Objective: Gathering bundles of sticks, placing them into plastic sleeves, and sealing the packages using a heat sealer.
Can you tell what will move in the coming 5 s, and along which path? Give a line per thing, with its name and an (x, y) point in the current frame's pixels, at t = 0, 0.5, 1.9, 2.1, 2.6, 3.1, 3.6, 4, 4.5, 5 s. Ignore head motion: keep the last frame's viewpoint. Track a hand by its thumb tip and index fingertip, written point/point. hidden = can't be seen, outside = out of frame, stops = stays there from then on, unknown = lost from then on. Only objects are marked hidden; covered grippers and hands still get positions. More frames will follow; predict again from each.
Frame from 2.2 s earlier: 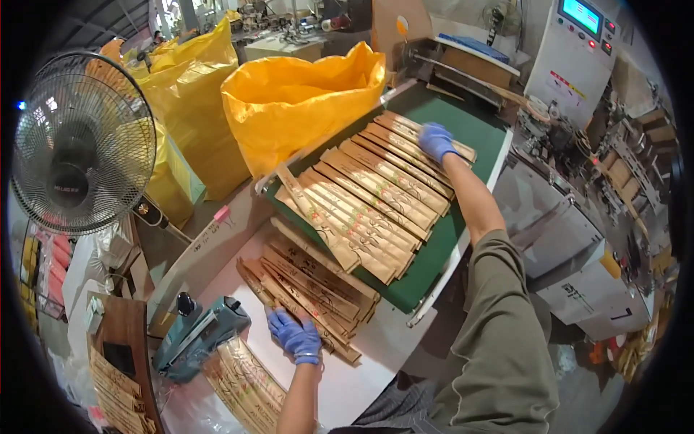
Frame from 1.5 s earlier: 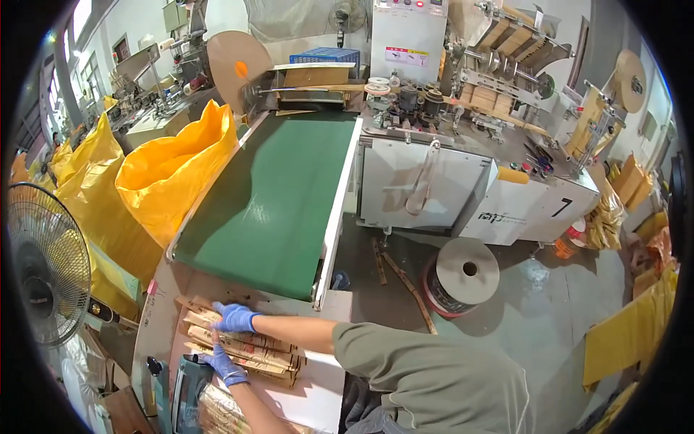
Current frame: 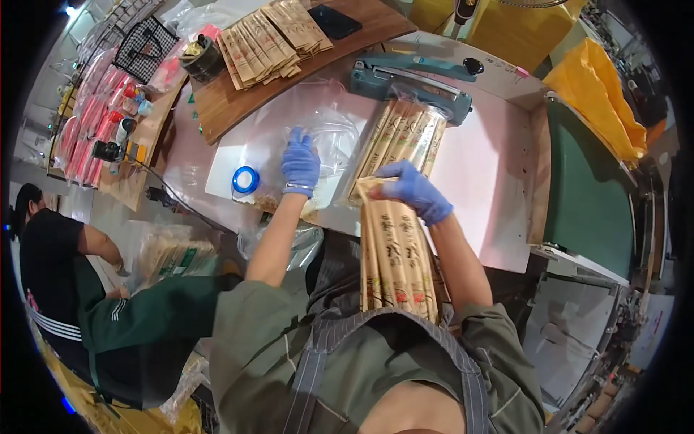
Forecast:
bundle of paper-wrapped sticks: (397, 255) (427, 266) (458, 180) (418, 152) (394, 149) (423, 229) (358, 207) (247, 236) (244, 265) (259, 248)
plastic package of wrapped sticks: (399, 146) (399, 146) (399, 146) (399, 146) (399, 146) (420, 245) (358, 224) (261, 247) (266, 282) (250, 278)
clear plastic sleeve: (314, 141) (447, 164) (478, 149) (436, 117) (407, 118) (419, 194) (320, 200) (192, 246) (201, 281) (197, 255)
large clear bag with green print: (291, 244) (291, 244) (291, 244) (291, 244) (291, 244) (291, 244) (288, 246) (261, 266) (228, 291) (210, 269)
teal heat sealer: (412, 85) (412, 85) (412, 85) (416, 81) (419, 86) (393, 99) stops
left hand: (314, 146)/(306, 130) (419, 234)/(446, 235) (471, 142)/(471, 135) (425, 114)/(425, 107) (384, 123)/(385, 118) (421, 248)/(399, 206) (258, 247)/(252, 242) (277, 272)/(272, 253) (227, 276)/(218, 253) (232, 287)/(191, 257)
right hand: (376, 194)/(369, 183) (448, 243)/(450, 223) (470, 53)/(473, 52) (472, 55)/(472, 53) (477, 83)/(474, 78) (443, 254)/(450, 234) (378, 244)/(388, 199) (275, 242)/(270, 215) (291, 280)/(277, 249) (284, 247)/(273, 229)

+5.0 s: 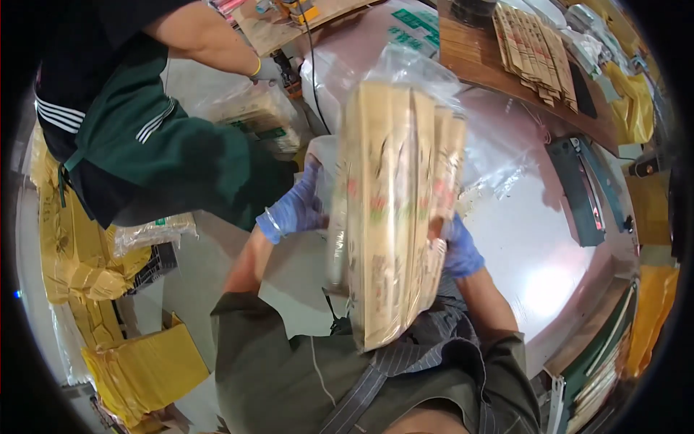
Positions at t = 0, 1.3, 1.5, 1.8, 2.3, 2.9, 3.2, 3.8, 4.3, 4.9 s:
bundle of paper-wrapped sticks: (396, 206) (312, 166) (367, 202) (371, 187) (476, 128) (467, 117) (358, 192) hidden hidden hidden
plastic package of wrapped sticks: (349, 222) (295, 241) (341, 222) hidden hidden hidden hidden hidden hidden hidden
clear plastic sleeve: (398, 184) (312, 160) hidden hidden hidden hidden hidden hidden hidden hidden
large clear bag with green print: (323, 184) (409, 210) (360, 215) (383, 216) (469, 174) (487, 158) (397, 222) (380, 225) (377, 218) (368, 212)
left hand: (318, 215)/(298, 151) (286, 196)/(301, 153) (299, 199)/(306, 142) (452, 238)/(464, 178) (375, 262)/(357, 215) (465, 341)/(470, 335) (440, 355)/(453, 348) (409, 265)/(409, 260) (345, 186)/(341, 171) (310, 186)/(308, 163)
right hand: (432, 231)/(420, 200) (364, 250)/(381, 203) (386, 232)/(395, 196) (384, 224)/(392, 199) (422, 238)/(427, 220) (428, 261)/(430, 245) (407, 273)/(404, 260) (385, 248)/(385, 248) (404, 254)/(408, 246) (420, 247)/(417, 239)

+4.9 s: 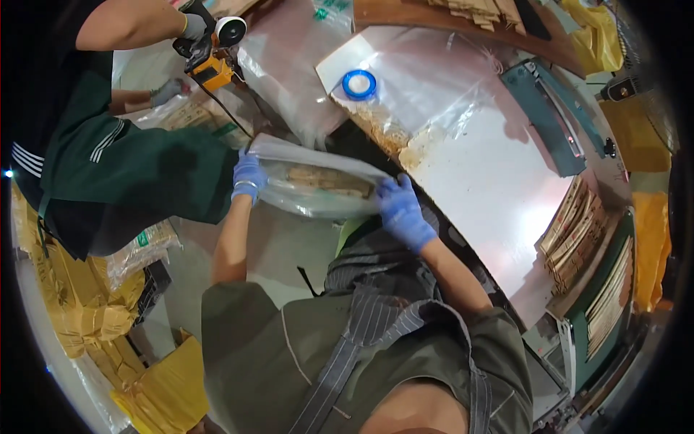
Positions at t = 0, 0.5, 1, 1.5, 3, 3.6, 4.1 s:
bundle of paper-wrapped sticks: (580, 239) (580, 239) (581, 242) (558, 215) (489, 265) (462, 254) (457, 256)
clear plastic sleeve: hidden hidden hidden (419, 79) (419, 79) (420, 85) (459, 133)
large clear bag with green print: (317, 182) (367, 190) (352, 184) (335, 177) stops
left hand: (263, 171)/(256, 149) (342, 152)/(341, 146) (554, 208)/(558, 183) (586, 211)/(577, 183) (513, 216)/(513, 224) (418, 95)/(411, 91) (470, 158)/(461, 162)
right hand: (383, 206)/(378, 198) (425, 204)/(431, 180) (610, 277)/(608, 281) (582, 204)/(580, 215) (529, 216)/(523, 191) (497, 198)/(483, 195) (483, 186)/(476, 192)

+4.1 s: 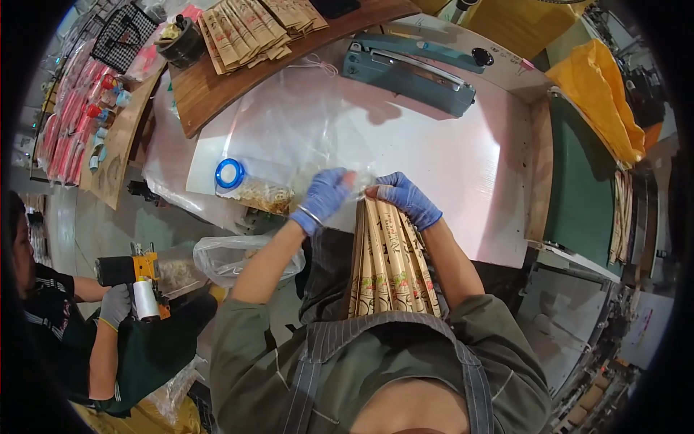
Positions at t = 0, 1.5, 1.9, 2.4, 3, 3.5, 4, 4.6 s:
bundle of paper-wrapped sticks: (390, 260) (400, 262) (431, 117) (465, 147) (450, 162) (424, 144) (422, 136) (392, 156)
clear plastic sleeve: (331, 157) (407, 218) (428, 125) (456, 152) (443, 152) (427, 133) (421, 129) (392, 148)
clear plastic sleeve: hidden hidden hidden hidden hidden hidden (282, 118) (298, 123)
teal heat sealer: (410, 74) (410, 74) (410, 74) (410, 74) (410, 74) (399, 64) (409, 69) (414, 70)
left hand: (351, 172)/(348, 179) (375, 276)/(383, 271) (388, 73)/(396, 58) (422, 133)/(408, 105) (458, 190)/(474, 120) (430, 114)/(429, 110) (412, 159)/(407, 154) (307, 132)/(303, 133)
right hand: (373, 191)/(372, 198) (430, 263)/(409, 260) (505, 132)/(502, 132) (538, 142)/(541, 141) (485, 136)/(490, 122) (480, 31)/(480, 30) (479, 58)/(477, 57) (385, 147)/(394, 132)

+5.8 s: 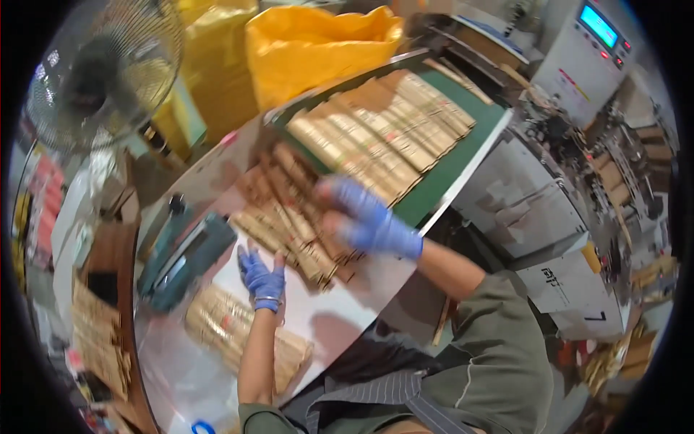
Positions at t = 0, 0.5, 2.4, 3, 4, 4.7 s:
bundle of paper-wrapped sticks: (374, 141) (348, 175) (295, 433) (296, 432) (312, 417) (351, 368)
clear plastic sleeve: (184, 374) hidden (185, 369) (202, 383) (243, 366) (294, 325)
left hand: (281, 255)/(250, 242) (262, 211)/(272, 204) (209, 379)/(203, 375) (256, 400)/(242, 399) (284, 365)/(278, 363) (321, 351)/(312, 347)
right hand: (330, 221)/(327, 188) (355, 150)/(360, 142) (260, 374)/(256, 372) (246, 385)/(219, 344) (286, 347)/(254, 309) (375, 330)/(372, 310)

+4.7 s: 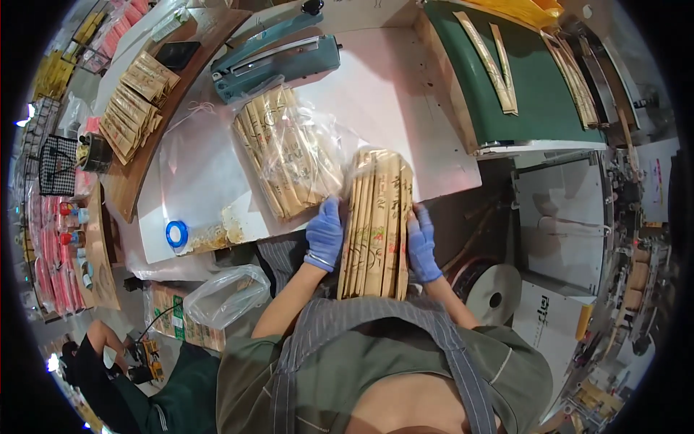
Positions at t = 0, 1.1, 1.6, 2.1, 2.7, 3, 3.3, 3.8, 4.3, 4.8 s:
bundle of paper-wrapped sticks: (284, 152) (284, 152) (284, 152) (284, 152) (284, 152) (284, 152) (284, 152) (284, 152) (284, 152) (325, 233)
bundle of paper-wrapped sticks: (375, 226) (367, 225) (385, 220) (377, 210) (353, 99) (350, 94) (342, 122) (288, 134) (279, 139) (328, 213)
clear plastic sleeve: (347, 157) (370, 163) (398, 167) (377, 188) (346, 99) (344, 78) (336, 112) (288, 126) (277, 131) (324, 201)
teal heat sealer: (275, 60) (275, 60) (275, 60) (275, 60) (275, 60) (275, 60) (248, 71) (265, 66) (276, 60) (276, 60)
left hand: (344, 208)/(338, 199) (358, 193)/(354, 192) (343, 207)/(350, 209) (338, 232)/(332, 213) (298, 36)/(312, 41) (363, 105)/(347, 66) (324, 89)/(327, 86) (262, 109)/(264, 104) (258, 110)/(258, 104) (312, 252)/(292, 222)
right hand: (409, 211)/(414, 194) (405, 232)/(409, 218) (419, 228)/(413, 222) (426, 204)/(426, 194) (404, 71)/(396, 24) (348, 9)/(358, 5) outside (312, 25)/(311, 22) (312, 78)/(338, 67) (371, 243)/(356, 237)

